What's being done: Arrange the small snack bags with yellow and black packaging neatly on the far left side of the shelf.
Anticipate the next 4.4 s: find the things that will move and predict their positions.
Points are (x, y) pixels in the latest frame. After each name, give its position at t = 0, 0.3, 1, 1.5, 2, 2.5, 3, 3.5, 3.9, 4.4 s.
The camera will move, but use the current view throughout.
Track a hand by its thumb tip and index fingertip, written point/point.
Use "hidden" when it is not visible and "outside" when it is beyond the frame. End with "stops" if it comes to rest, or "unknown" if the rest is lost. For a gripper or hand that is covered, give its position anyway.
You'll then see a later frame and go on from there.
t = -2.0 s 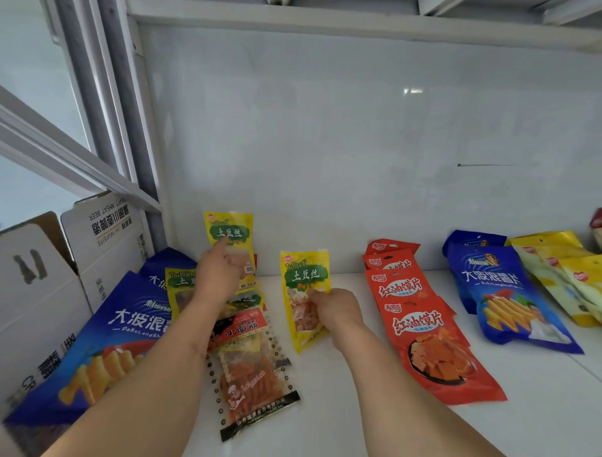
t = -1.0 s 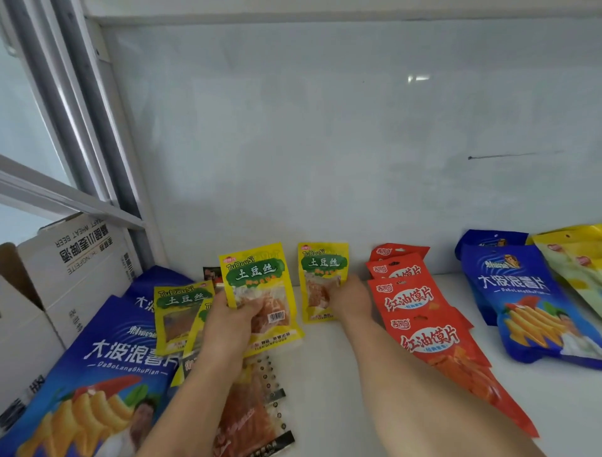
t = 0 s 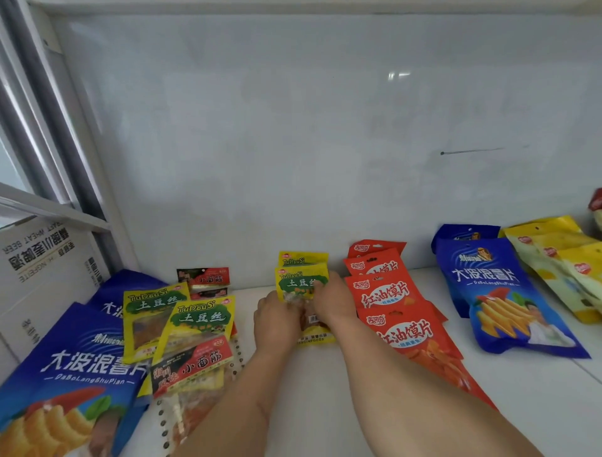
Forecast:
small yellow potato-shred packet: (305, 302) (302, 305) (286, 308) stops
small yellow potato-shred packet: (152, 320) (152, 320) (152, 320) (167, 304) (196, 294) (210, 287) (231, 271) (241, 242) (251, 246) (306, 309)
small yellow potato-shred packet: (195, 334) (195, 334) (195, 334) (174, 343) (184, 336) (186, 335) (192, 328) (188, 308) (152, 283) (192, 305)
left hand: (297, 304)/(291, 307) (292, 302)/(278, 295) (167, 321)/(146, 320) (148, 321)/(126, 309) (175, 291)/(172, 306) (193, 306)/(186, 294) (197, 318)/(182, 319) (198, 305)/(197, 307) (151, 269)/(158, 273) (185, 288)/(195, 290)
right hand: (319, 281)/(320, 280) (314, 281)/(323, 277) (233, 306)/(241, 312) (206, 312)/(229, 325) (214, 302)/(227, 320) (220, 293)/(222, 299) (217, 283)/(226, 283) (218, 258)/(223, 252) (242, 244)/(240, 251) (306, 305)/(303, 303)

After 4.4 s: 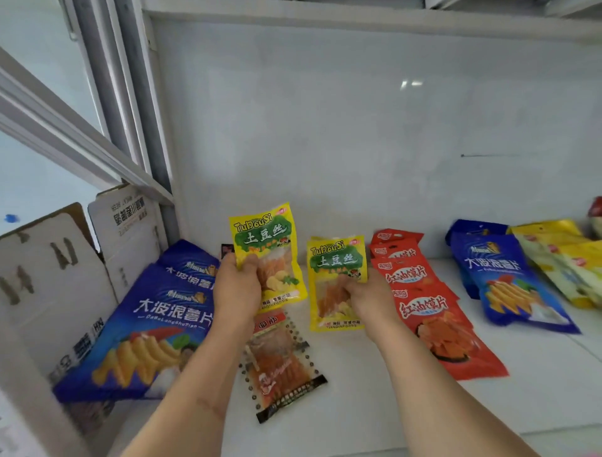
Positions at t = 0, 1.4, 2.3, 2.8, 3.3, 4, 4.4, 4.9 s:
small yellow potato-shred packet: (338, 283) (336, 277) (347, 275) stops
small yellow potato-shred packet: (268, 258) (343, 324) (347, 317) stops
clear red-and-black gluten snack packet: (279, 364) (279, 364) (279, 364) (279, 364) (242, 355) (263, 349) (271, 351) (266, 352)
clear red-and-black gluten snack packet: (251, 295) (251, 295) (251, 295) (251, 295) (251, 295) (240, 293) (233, 301) (261, 282)
left hand: (247, 252)/(254, 255) (334, 324)/(326, 313) (296, 305)/(279, 287) (170, 322)/(145, 311) (171, 317)/(137, 304) (246, 347)/(225, 341) (251, 326)/(232, 309) (230, 264)/(221, 277)
right hand: (342, 276)/(340, 273) (369, 269)/(353, 284) (326, 270)/(329, 262) (223, 279)/(216, 290) (232, 293)/(255, 283) (254, 295)/(271, 301) (266, 276)/(283, 274) (265, 250)/(264, 271)

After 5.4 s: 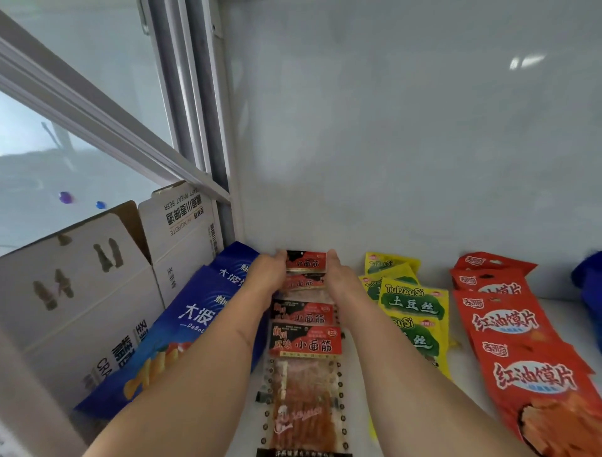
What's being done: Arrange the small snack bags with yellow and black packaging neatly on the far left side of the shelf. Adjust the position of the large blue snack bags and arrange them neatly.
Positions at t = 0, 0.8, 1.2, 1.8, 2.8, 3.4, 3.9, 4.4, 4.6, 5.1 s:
clear red-and-black gluten snack packet: (305, 391) (305, 391) (318, 395) (316, 362) (322, 355) (326, 356) (323, 348) stops
clear red-and-black gluten snack packet: (304, 314) (304, 314) (304, 314) (304, 314) (307, 299) (306, 290) (327, 298) stops
clear red-and-black gluten snack packet: (305, 285) (315, 282) (310, 282) (310, 274) (310, 278) (311, 275) (318, 276) (325, 278) stops
clear red-and-black gluten snack packet: (306, 261) (312, 263) (324, 263) (314, 262) (326, 261) stops
large blue wavy chips bag: (174, 344) (174, 344) (174, 344) (174, 344) (174, 344) (174, 344) (216, 354) (222, 373) stops
large blue wavy chips bag: (233, 266) (233, 266) (233, 266) (233, 266) (233, 266) (233, 266) (233, 266) (244, 287) (242, 286) (235, 285)
left hand: (280, 248)/(284, 267) (299, 255)/(288, 255) (353, 390)/(312, 331) (346, 353)/(321, 315) (329, 326)/(297, 301) (323, 319)/(307, 290) (212, 308)/(199, 292) (253, 327)/(215, 303) (253, 324)/(207, 312) (212, 288)/(211, 304)
right hand: (332, 248)/(330, 272) (326, 251)/(327, 260) (306, 267)/(312, 250) (306, 245)/(315, 271) (314, 284)/(311, 268) (318, 278)/(314, 271) (297, 255)/(301, 254) (241, 343)/(267, 339) (241, 352)/(269, 335) (239, 361)/(266, 350)

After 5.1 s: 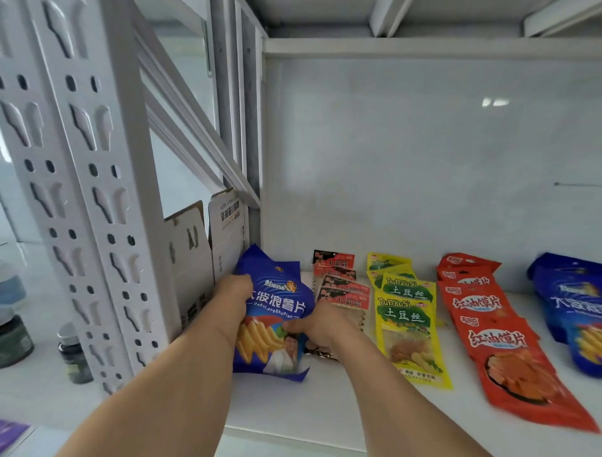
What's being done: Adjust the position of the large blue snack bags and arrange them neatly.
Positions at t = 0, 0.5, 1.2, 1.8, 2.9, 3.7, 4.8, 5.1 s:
large blue wavy chips bag: (273, 326) (270, 317) (277, 302) (332, 316) outside outside outside outside
large blue wavy chips bag: (266, 273) (258, 250) (262, 228) (317, 228) outside (590, 328) (584, 301) (584, 301)
left hand: (248, 275)/(245, 290) (250, 264)/(241, 272) (247, 236)/(247, 255) (303, 226)/(309, 240) outside/(601, 319) (594, 316)/(591, 327) outside/(579, 317) outside/(596, 319)
right hand: (278, 327)/(295, 322) (278, 312)/(297, 310) (292, 294)/(300, 300) (353, 301)/(350, 311) outside outside outside outside

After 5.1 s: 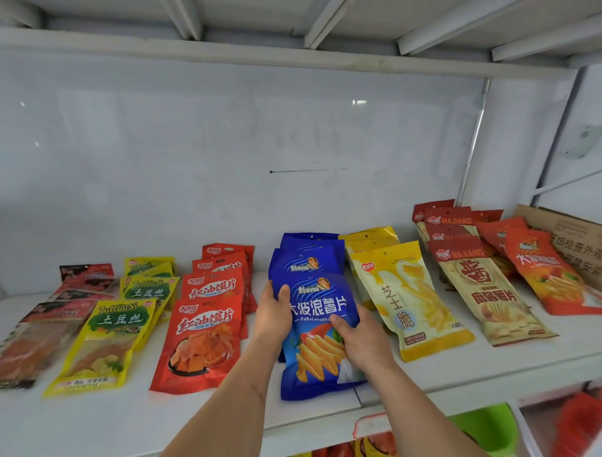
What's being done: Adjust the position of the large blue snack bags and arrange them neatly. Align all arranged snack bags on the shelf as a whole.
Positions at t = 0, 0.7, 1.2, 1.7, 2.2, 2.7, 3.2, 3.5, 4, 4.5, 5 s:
clear red-and-black gluten snack packet: (36, 345) (36, 345) (36, 345) (36, 345) (48, 348) (47, 350) (42, 349) (44, 350) (13, 348) stops
clear red-and-black gluten snack packet: (75, 297) (75, 297) (75, 297) (73, 294) (71, 292) (71, 296) (71, 295) (73, 300) (63, 300) stops
large blue wavy chips bag: (320, 335) (320, 328) (329, 319) stops
left hand: (287, 283)/(285, 283) (292, 291)/(274, 283) (240, 291)/(239, 285) (101, 288)/(99, 277) (60, 288)/(58, 289) (60, 295)/(60, 293) (59, 287)/(63, 286) (58, 290)/(65, 287) (76, 277)/(75, 264) (131, 315)/(119, 294) (129, 305)/(128, 292)
right hand: (329, 311)/(343, 304) (329, 306)/(357, 292) (287, 290)/(302, 273) (143, 277)/(159, 263) (74, 262)/(91, 275) (77, 251)/(89, 273) (86, 261)/(69, 284) (77, 264)/(93, 284) (109, 262)/(129, 256) (140, 286)/(168, 278) (139, 283)/(170, 282)

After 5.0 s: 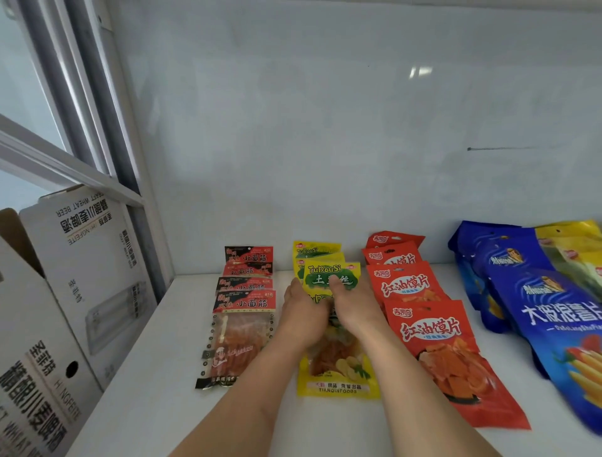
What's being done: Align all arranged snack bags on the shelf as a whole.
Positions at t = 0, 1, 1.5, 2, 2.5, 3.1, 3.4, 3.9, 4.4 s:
small yellow potato-shred packet: (320, 260) (309, 271) stops
small yellow potato-shred packet: (331, 285) (317, 280) (311, 282) stops
small yellow potato-shred packet: (336, 347) (335, 332) (335, 329) (330, 328) stops
red bread-crisp snack bag: (451, 361) (451, 361) (451, 361) (451, 361) (451, 361) (451, 358) (445, 345) (449, 338) (441, 328)
red bread-crisp snack bag: (405, 285) (405, 285) (405, 285) (405, 285) (405, 285) (410, 285) (408, 278) (392, 276) (384, 276)
red bread-crisp snack bag: (393, 257) (393, 257) (393, 257) (393, 257) (393, 257) (389, 253) (391, 249) (381, 248) (377, 252)
left hand: (327, 298)/(312, 281) (350, 323)/(319, 287) (345, 322)/(326, 296) (343, 321)/(323, 294) (402, 294)/(368, 272) (425, 302)/(387, 279) (402, 294)/(397, 274) (452, 331)/(413, 295) (440, 321)/(423, 292)
right hand: (331, 273)/(347, 273) (315, 258)/(316, 259) (309, 269)/(316, 263) (312, 266)/(322, 259) (420, 269)/(424, 256) (422, 295)/(439, 274) (426, 281)/(425, 270) (400, 243)/(395, 231) (392, 252)/(387, 255)

